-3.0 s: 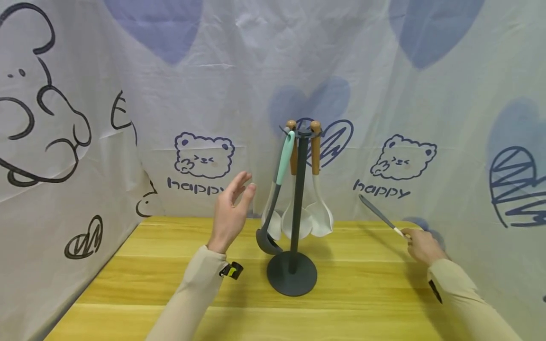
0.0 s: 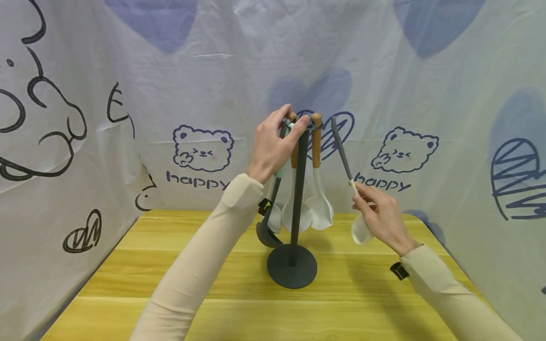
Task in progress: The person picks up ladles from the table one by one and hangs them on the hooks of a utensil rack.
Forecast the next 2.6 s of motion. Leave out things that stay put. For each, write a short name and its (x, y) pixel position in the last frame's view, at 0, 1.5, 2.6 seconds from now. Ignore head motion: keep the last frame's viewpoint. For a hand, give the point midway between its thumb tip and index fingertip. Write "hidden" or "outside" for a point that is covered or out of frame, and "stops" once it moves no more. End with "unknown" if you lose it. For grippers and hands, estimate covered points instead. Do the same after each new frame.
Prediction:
right hand: (347, 189) (358, 182) unknown

